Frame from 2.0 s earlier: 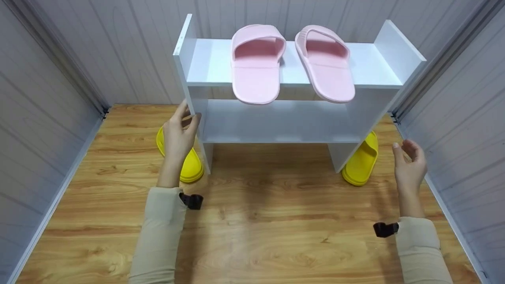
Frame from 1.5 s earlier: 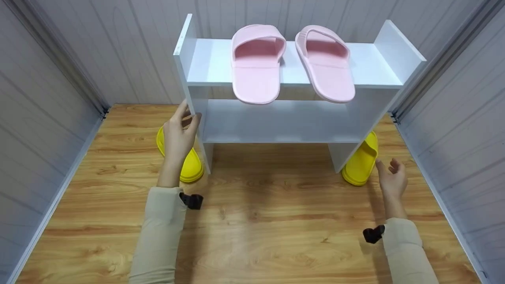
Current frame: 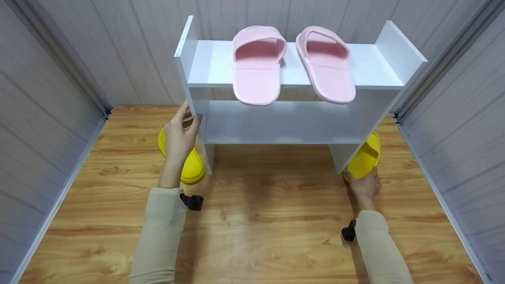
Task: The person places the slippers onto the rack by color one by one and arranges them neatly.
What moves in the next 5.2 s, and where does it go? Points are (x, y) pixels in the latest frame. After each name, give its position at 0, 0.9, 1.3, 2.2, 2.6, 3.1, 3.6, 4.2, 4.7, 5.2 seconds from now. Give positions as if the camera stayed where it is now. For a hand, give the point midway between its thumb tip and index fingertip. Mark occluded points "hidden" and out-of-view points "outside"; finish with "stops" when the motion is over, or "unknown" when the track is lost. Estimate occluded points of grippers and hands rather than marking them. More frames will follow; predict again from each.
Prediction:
yellow slipper: (365, 156) (372, 155) (380, 161) (388, 181) (389, 191) (386, 196) (372, 200) (360, 192) (358, 179) (358, 161)
right hand: (359, 166) (373, 168) (389, 176) (411, 192) (413, 198) (411, 203) (401, 205) (391, 198) (392, 189) (391, 178)

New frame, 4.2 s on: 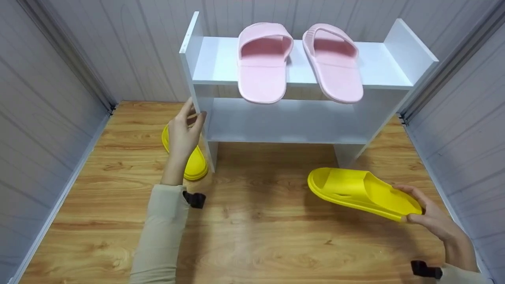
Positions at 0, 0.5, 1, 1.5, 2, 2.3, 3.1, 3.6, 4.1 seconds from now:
yellow slipper: (365, 193) (363, 180) (363, 162) (360, 150) (350, 142) (342, 137) (329, 130) (327, 126) (326, 122)
right hand: (396, 200) (397, 191) (397, 179) (384, 174) (365, 166) (353, 161) (334, 151) (330, 145) (329, 139)

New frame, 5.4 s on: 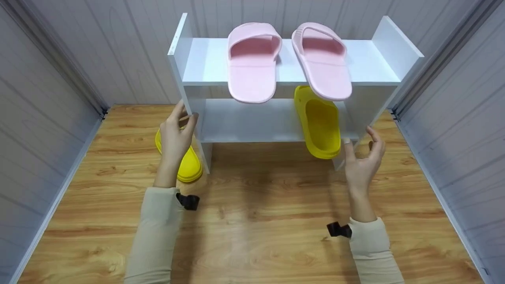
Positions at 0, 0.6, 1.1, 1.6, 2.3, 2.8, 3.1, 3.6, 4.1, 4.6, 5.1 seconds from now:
yellow slipper: (179, 154) (179, 154) (179, 154) (179, 154) (179, 154) (179, 154) (179, 154) (178, 150) (177, 149) (174, 150) (167, 148)
left hand: (192, 104) (191, 104) (191, 103) (192, 105) (158, 123) (169, 152) (177, 160) (181, 163) (180, 165) (174, 166) (158, 165)
right hand: (354, 133) (378, 133) (376, 119) (371, 113) stops

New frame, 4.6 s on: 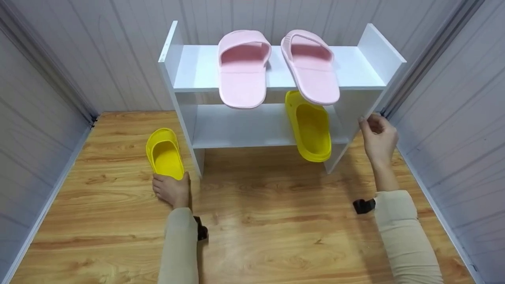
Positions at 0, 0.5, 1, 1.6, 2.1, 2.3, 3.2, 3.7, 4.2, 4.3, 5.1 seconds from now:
yellow slipper: (166, 156) (158, 155) (143, 165) (137, 188) (144, 195) (149, 195) (195, 188) (220, 178) (232, 164) (233, 161) (237, 142)
left hand: (166, 172) (149, 172) (119, 179) (109, 196) (114, 202) (119, 203) (163, 195) (187, 186) (203, 176) (204, 174) (220, 158)

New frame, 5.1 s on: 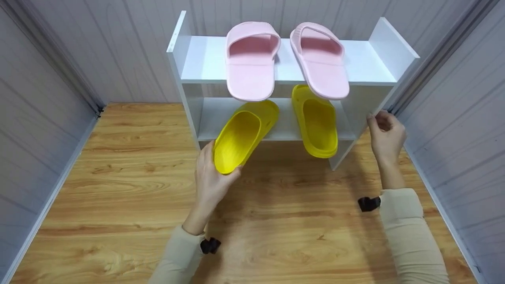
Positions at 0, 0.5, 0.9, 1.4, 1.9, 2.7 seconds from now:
yellow slipper: (245, 135) (244, 129) (240, 125) (239, 123) (241, 123) hidden
left hand: (225, 151) (229, 144) (229, 140) (231, 138) (238, 139) unknown

